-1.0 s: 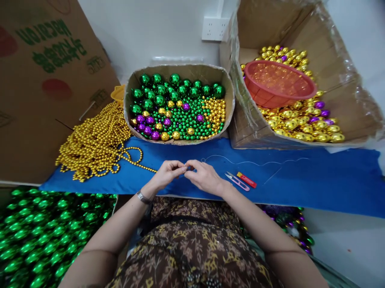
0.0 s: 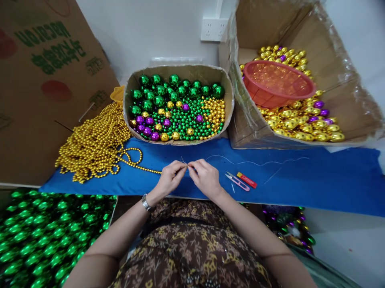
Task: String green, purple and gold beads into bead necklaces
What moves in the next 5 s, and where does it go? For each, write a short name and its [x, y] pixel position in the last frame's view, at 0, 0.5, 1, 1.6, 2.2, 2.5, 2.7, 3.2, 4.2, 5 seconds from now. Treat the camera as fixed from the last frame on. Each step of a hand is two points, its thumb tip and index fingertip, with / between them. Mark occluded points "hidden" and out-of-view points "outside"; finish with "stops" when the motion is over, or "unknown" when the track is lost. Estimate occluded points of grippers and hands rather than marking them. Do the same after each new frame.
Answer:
short gold bead strand: hidden hidden hidden hidden [233, 185] [228, 187] [230, 187] [204, 186] [205, 169] [280, 161]
long gold bead strand: [95, 147] [94, 147] [91, 148] [86, 151] [119, 147] [124, 147] [127, 147] [108, 147] [99, 146] [98, 145]
long white thread: [247, 162] [247, 162] [248, 162] [249, 164] [250, 166] [250, 166] [250, 166] [250, 166] [260, 169] [199, 158]
left hand: [186, 168]/[189, 169] [188, 162]/[188, 168] [187, 164]/[189, 163] [184, 163]/[187, 153] [173, 181]/[176, 176] [170, 185]/[173, 182] [169, 184]/[170, 182] [164, 183]/[165, 183] [169, 166]/[168, 170] [155, 156]/[151, 159]
right hand: [190, 166]/[188, 166] [199, 156]/[196, 160] [213, 150]/[211, 150] [200, 158]/[193, 157] [232, 180]/[231, 181] [238, 184]/[236, 185] [236, 184]/[236, 186] [236, 186]/[237, 190] [225, 162]/[218, 152] [272, 163]/[269, 158]

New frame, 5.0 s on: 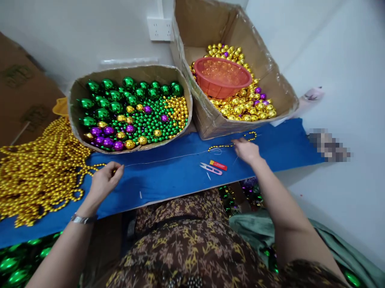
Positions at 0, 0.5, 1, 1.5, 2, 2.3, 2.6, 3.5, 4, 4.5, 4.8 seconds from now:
pink thread snips: [211, 169] [198, 164] [178, 165] [197, 156] [212, 161] [211, 171] [233, 150] [192, 172] [240, 185] [197, 170] [201, 173]
short gold bead strand: [235, 143] [226, 148] stops
long white thread: [174, 158] [179, 160] [201, 153] [183, 156] [182, 183] [193, 158] [198, 156] [201, 157] [193, 161] [198, 157] [198, 159]
left hand: [123, 168]/[120, 172] [133, 169]/[130, 174] [129, 169]/[127, 173] [134, 165]/[131, 164] unknown
right hand: [235, 146]/[233, 142] [202, 163]/[198, 161] [176, 164]/[179, 162] [200, 156]/[197, 155] [191, 166]/[186, 167] [205, 178]/[197, 174] [216, 151]/[214, 138] [187, 174]/[188, 168] [235, 185]/[237, 186] [197, 173]/[196, 166] [237, 160]/[233, 158]

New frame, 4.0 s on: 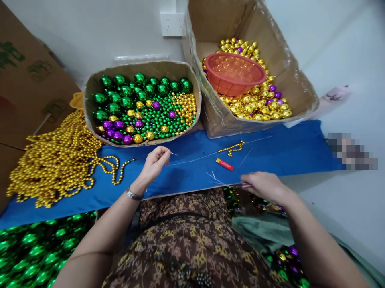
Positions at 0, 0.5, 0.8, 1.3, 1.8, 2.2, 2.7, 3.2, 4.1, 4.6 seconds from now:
pink thread snips: [246, 186] [202, 168] [205, 171] [205, 171] [205, 171] hidden hidden hidden hidden hidden
long white thread: [199, 158] [209, 155] [208, 156] [205, 158] [206, 158] [209, 155] stops
long beading needle: [245, 157] [245, 157] [245, 157] [245, 157] [222, 158] [192, 160] [191, 160] [189, 161] stops
left hand: [171, 152]/[170, 155] [177, 151]/[175, 153] [177, 153]/[176, 155] [180, 155]/[179, 158] [182, 156]/[181, 159] stops
right hand: [240, 185]/[242, 187] [201, 171]/[200, 164] [244, 161]/[240, 158] [244, 160]/[240, 158] [229, 159]/[227, 158] [197, 169]/[192, 168] [194, 170]/[190, 169] [192, 170]/[188, 170] stops

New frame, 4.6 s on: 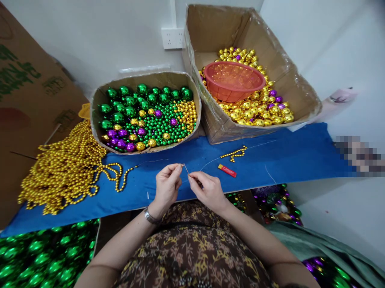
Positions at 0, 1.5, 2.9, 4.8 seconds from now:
long white thread: [209, 162] [210, 162] [210, 163] [201, 135]
left hand: [182, 166]/[181, 166] [173, 158]/[184, 165] [185, 169]/[187, 163] [186, 165]/[190, 161]
right hand: [191, 178]/[187, 178] [188, 179]/[185, 175] [192, 177]/[186, 169] unknown

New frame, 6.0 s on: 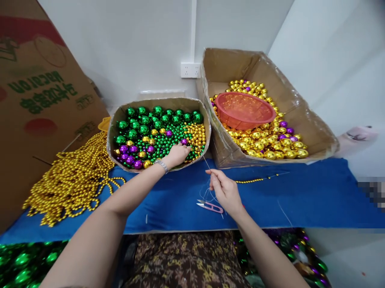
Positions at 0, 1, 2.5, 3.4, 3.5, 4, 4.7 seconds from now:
long white thread: [208, 192] [203, 193] [202, 194] [203, 195] [202, 195] [201, 197] hidden
long beading needle: [206, 163] [196, 171] [192, 170] [191, 175] [191, 175] [189, 180] [188, 180]
small green bead: hidden [180, 157] [201, 177] [198, 180] [198, 181] [197, 185] [195, 185]
large gold bead: hidden hidden [176, 158] [180, 166] [179, 168] [177, 173] [175, 172]
left hand: [185, 152]/[189, 151] [179, 155]/[180, 153] [175, 158]/[177, 151] [181, 170]/[181, 160] [181, 170]/[180, 161] [179, 172]/[178, 167] [177, 171]/[177, 167]
right hand: [213, 175]/[206, 172] [208, 184]/[202, 178] [207, 184]/[203, 181] [204, 184]/[200, 182] [204, 185]/[200, 182] [203, 189]/[198, 186] [200, 190]/[196, 187]

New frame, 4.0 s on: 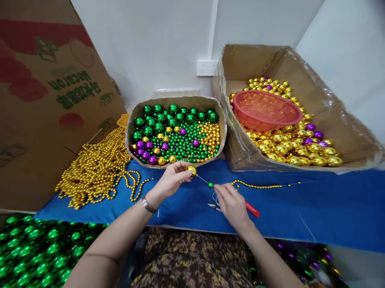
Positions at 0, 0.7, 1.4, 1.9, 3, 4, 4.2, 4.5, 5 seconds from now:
long beading needle: [203, 179] [201, 180] [191, 170] [194, 165] [198, 171] [202, 173] [199, 173] [198, 173] [202, 174]
small green bead: [211, 185] [209, 185] [196, 175] [195, 166] [199, 172] [203, 174] [201, 174] [200, 174] [203, 175]
large gold bead: [191, 171] [190, 170] [177, 159] [192, 161] [194, 168] [198, 169] [195, 169] [195, 169] [198, 170]
left hand: [193, 171]/[192, 165] [192, 169]/[191, 165] [179, 161]/[179, 153] [173, 147]/[177, 143] [157, 139]/[157, 138] [167, 138]/[167, 140] [160, 136]/[160, 137] [166, 139]/[161, 136] [192, 146]/[190, 140]
right hand: [217, 190]/[212, 186] [214, 191]/[209, 187] [202, 178]/[197, 174] [196, 170]/[192, 167] [203, 175]/[199, 173] [206, 176]/[202, 176] [204, 176]/[200, 175] [203, 176]/[199, 175] [206, 178]/[201, 177]

